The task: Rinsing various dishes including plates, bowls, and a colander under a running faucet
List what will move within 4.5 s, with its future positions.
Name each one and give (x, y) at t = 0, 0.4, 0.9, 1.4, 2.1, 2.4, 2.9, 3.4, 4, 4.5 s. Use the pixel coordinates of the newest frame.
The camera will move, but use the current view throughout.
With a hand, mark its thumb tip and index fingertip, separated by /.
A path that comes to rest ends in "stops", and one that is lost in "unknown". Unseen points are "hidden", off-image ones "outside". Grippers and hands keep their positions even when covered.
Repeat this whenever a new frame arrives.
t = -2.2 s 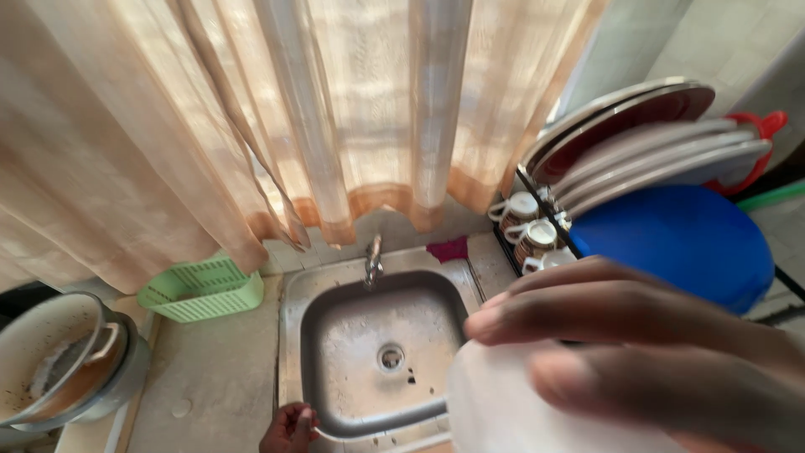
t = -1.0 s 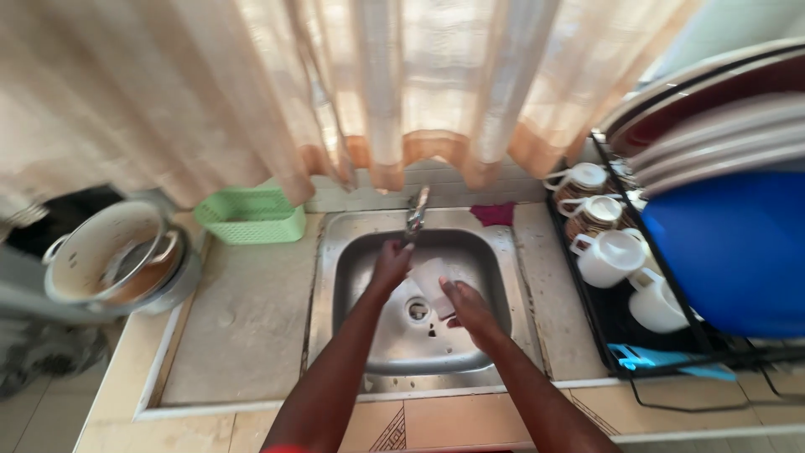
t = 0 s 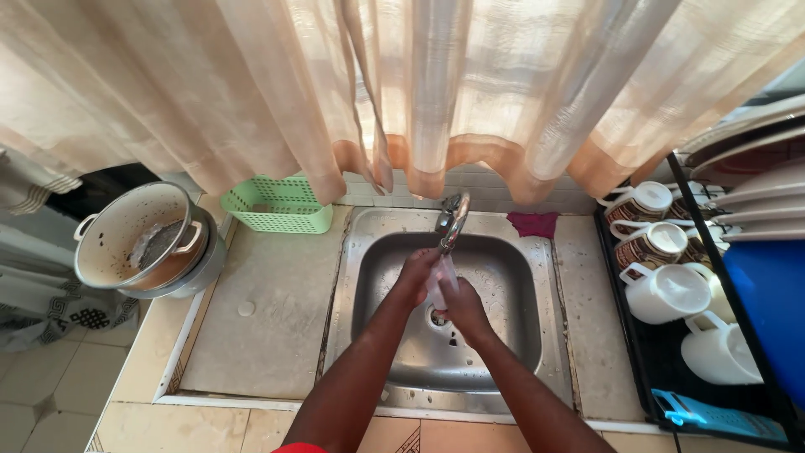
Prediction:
clear plastic cup: (441, 281) (448, 280) (447, 281) (448, 285) (449, 283) (450, 279) (440, 276) (425, 287) (436, 271) (431, 268)
left hand: (443, 248)/(439, 254) (457, 256)/(447, 261) (447, 252)/(442, 259) (459, 252)/(440, 265) (449, 251)/(456, 253) (442, 254)/(441, 254) (460, 289)/(448, 265) (441, 287)/(415, 243) (439, 275)/(422, 246) (417, 264)/(425, 270)
right hand: (438, 273)/(440, 287) (442, 280)/(455, 287) (460, 265)/(437, 282) (460, 287)/(450, 281) (462, 270)/(439, 282) (464, 272)/(442, 286) (453, 265)/(448, 264) (435, 282)/(434, 276) (445, 246)/(440, 260) (430, 279)/(448, 257)

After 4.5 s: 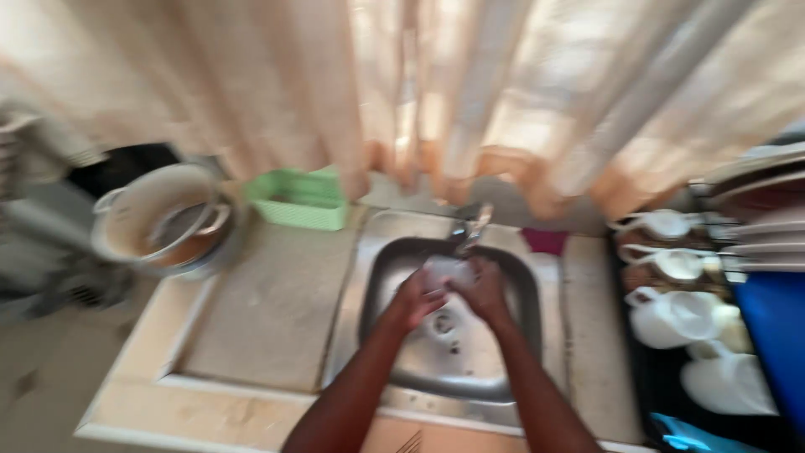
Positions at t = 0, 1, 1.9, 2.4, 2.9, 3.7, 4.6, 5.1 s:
clear plastic cup: (449, 273) (676, 364) hidden hidden hidden (690, 363) stops
two-handled steel pot with orange band: (161, 218) (161, 218) (161, 218) (171, 215) (264, 253) (458, 330) (490, 310) (489, 294)
left hand: (435, 267)/(442, 274) (419, 323)/(427, 319) (207, 268)/(170, 247) (211, 249)/(193, 248) (292, 311)/(283, 314) (423, 378)/(438, 366) (408, 351)/(415, 344) (407, 341)/(412, 333)
right hand: (449, 283)/(467, 264) (676, 379)/(711, 349) (533, 359)/(530, 330) unknown

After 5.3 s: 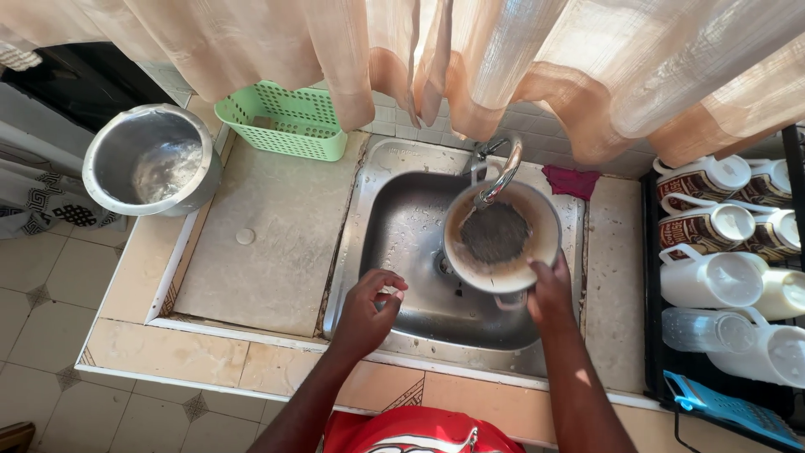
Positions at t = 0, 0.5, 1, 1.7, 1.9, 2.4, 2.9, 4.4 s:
two-handled steel pot with orange band: (502, 237) (447, 208) (420, 218) (449, 270) (456, 267) (444, 252) (449, 257) (450, 242)
left hand: (400, 296)/(406, 289) (377, 287)/(383, 283) (353, 294)/(360, 287) (377, 293)/(384, 289) (389, 295)/(390, 285) (433, 286)/(390, 243) (438, 289)/(398, 245) (407, 290)/(389, 250)
right hand: (529, 259)/(543, 243) (480, 189)/(472, 190) (432, 196)/(435, 178) (493, 291)/(481, 257) (495, 291)/(488, 257) (473, 270)/(483, 245) (468, 238)/(485, 229) (491, 257)/(491, 229)

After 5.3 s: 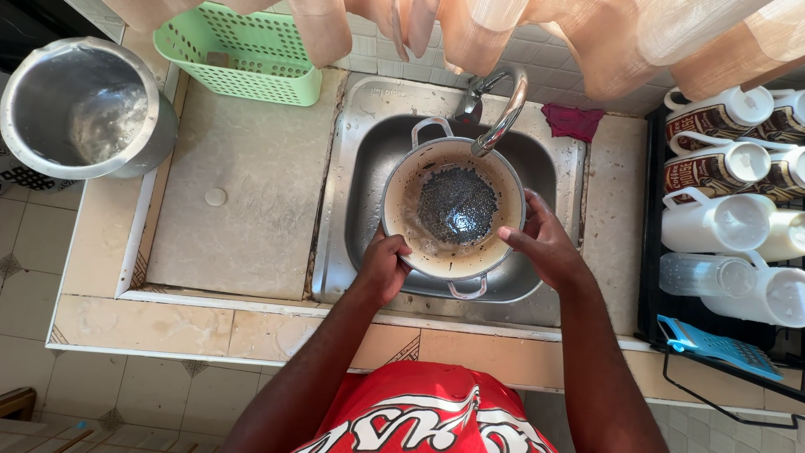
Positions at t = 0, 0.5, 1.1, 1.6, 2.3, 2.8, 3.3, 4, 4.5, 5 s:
two-handled steel pot with orange band: (453, 208) (455, 208) (456, 210) (456, 211) (455, 211) (453, 213) (430, 222) (433, 214) (449, 209) (458, 196)
left hand: (403, 253)/(397, 222) (404, 252)/(395, 214) (405, 252)/(394, 208) (405, 252)/(395, 210) (403, 253)/(393, 210) (404, 254)/(392, 211) (396, 255)/(367, 210) (385, 225)/(374, 209) (407, 218)/(411, 188) (440, 222)/(437, 186)
right hand: (500, 232)/(502, 193) (500, 238)/(503, 193) (499, 238)/(504, 190) (500, 240)/(503, 194) (499, 241)/(502, 194) (498, 240)/(501, 197) (470, 243)/(478, 212) (475, 235)/(473, 210) (465, 243)/(450, 240) (482, 218)/(447, 234)

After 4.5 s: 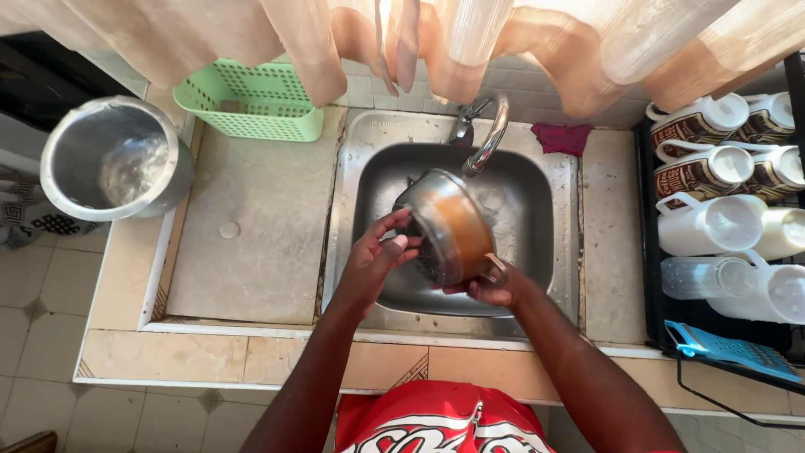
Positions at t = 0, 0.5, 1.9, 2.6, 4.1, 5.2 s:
two-handled steel pot with orange band: (445, 229) (456, 217) (462, 211) (450, 224) (460, 255) (443, 190)
left hand: (404, 239)/(407, 211) (436, 241)/(431, 207) (408, 189)/(420, 191) (433, 193)/(442, 205) (447, 183)/(458, 195) (423, 188)/(434, 207)
right hand: (465, 260)/(451, 259) (482, 236)/(449, 254) (514, 189)/(515, 184) (446, 202)/(467, 185) (471, 198)/(478, 216) (430, 209)/(430, 181)

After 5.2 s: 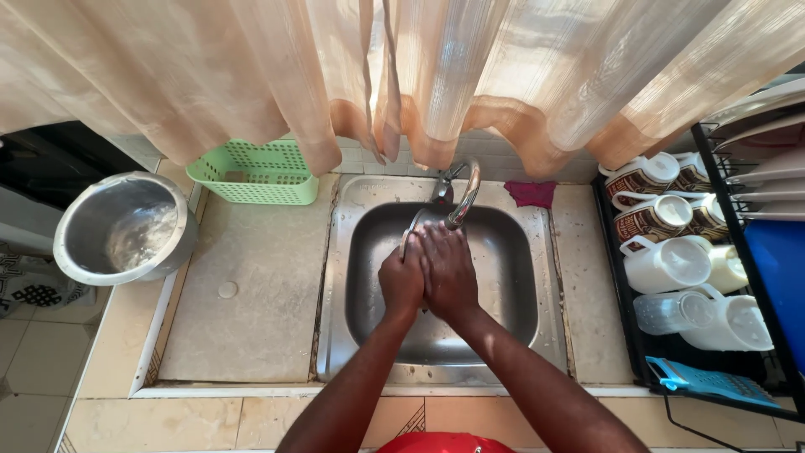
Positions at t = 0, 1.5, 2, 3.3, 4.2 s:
two-handled steel pot with orange band: (431, 239) (460, 252) (458, 275) (426, 261) (439, 258)
left hand: (414, 238)/(425, 255) (403, 262)/(420, 265) (418, 240)/(425, 252) (374, 252)/(384, 263) (390, 234)/(401, 244)
right hand: (422, 256)/(420, 232) (514, 252)/(498, 249) (500, 241)/(483, 252) (455, 229)/(453, 218) (468, 212)/(458, 210)

